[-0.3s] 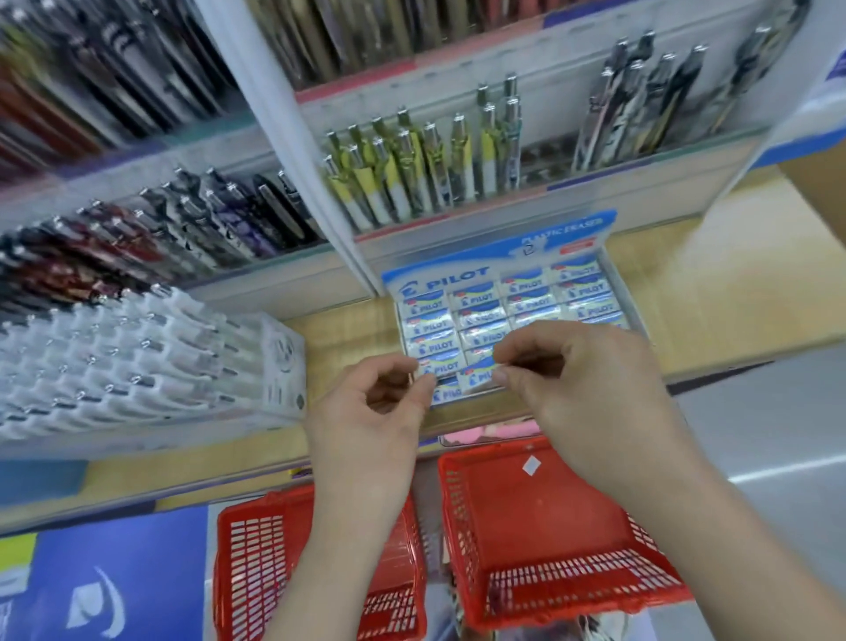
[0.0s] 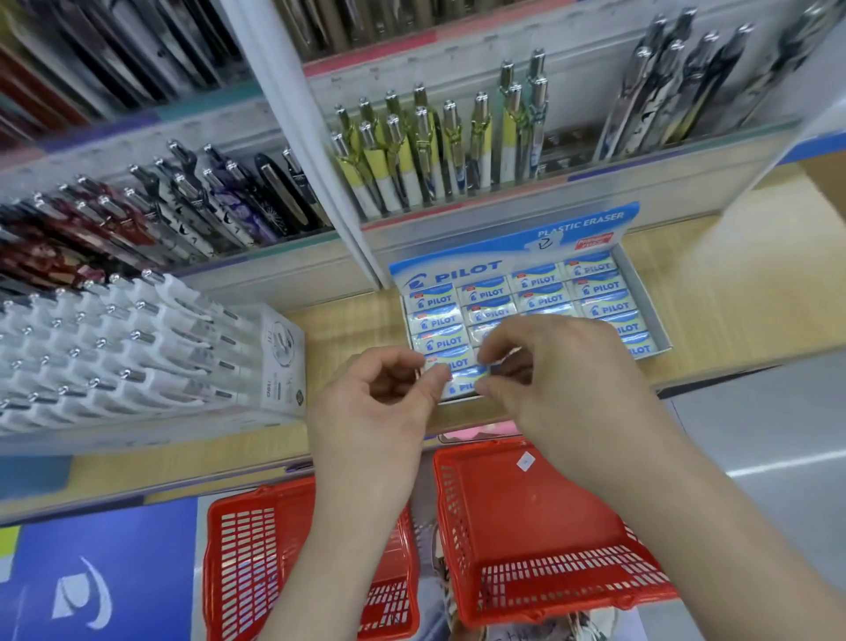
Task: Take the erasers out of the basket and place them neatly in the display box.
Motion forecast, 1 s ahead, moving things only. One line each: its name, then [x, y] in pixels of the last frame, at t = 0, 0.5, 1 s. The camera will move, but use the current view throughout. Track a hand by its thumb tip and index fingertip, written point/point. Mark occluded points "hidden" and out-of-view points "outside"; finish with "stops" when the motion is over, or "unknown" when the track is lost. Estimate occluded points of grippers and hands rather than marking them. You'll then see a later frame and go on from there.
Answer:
blue and white Pilot eraser: [465, 377] [451, 363] [448, 360]
left hand: [444, 366]/[430, 363] [444, 347]/[438, 311] [437, 351]/[422, 310]
right hand: [472, 379]/[471, 362] [468, 373]/[477, 372] [454, 349]/[447, 307]

